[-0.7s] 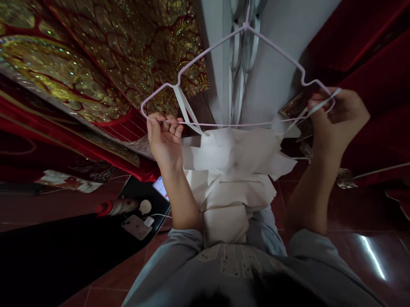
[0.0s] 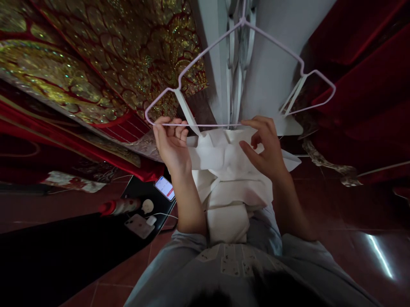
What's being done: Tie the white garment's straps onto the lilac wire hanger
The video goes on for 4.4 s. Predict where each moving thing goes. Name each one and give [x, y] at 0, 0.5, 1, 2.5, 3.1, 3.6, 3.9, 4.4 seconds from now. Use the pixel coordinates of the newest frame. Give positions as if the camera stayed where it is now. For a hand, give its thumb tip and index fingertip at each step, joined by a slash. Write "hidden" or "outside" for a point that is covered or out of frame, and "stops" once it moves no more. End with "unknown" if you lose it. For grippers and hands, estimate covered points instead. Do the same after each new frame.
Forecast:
left hand: [158, 117]/[168, 121] [121, 101]/[149, 99] [162, 108]/[182, 130] [168, 111]/[182, 131] [164, 129]/[164, 127] [181, 101]/[176, 101] [174, 86]/[167, 84] [150, 115]/[164, 123]
right hand: [242, 144]/[238, 126] [242, 141]/[240, 123] [266, 133]/[272, 113] [362, 110]/[376, 90] [269, 127]/[273, 109] [263, 133]/[270, 112] [259, 134]/[266, 114] [322, 104]/[346, 86]

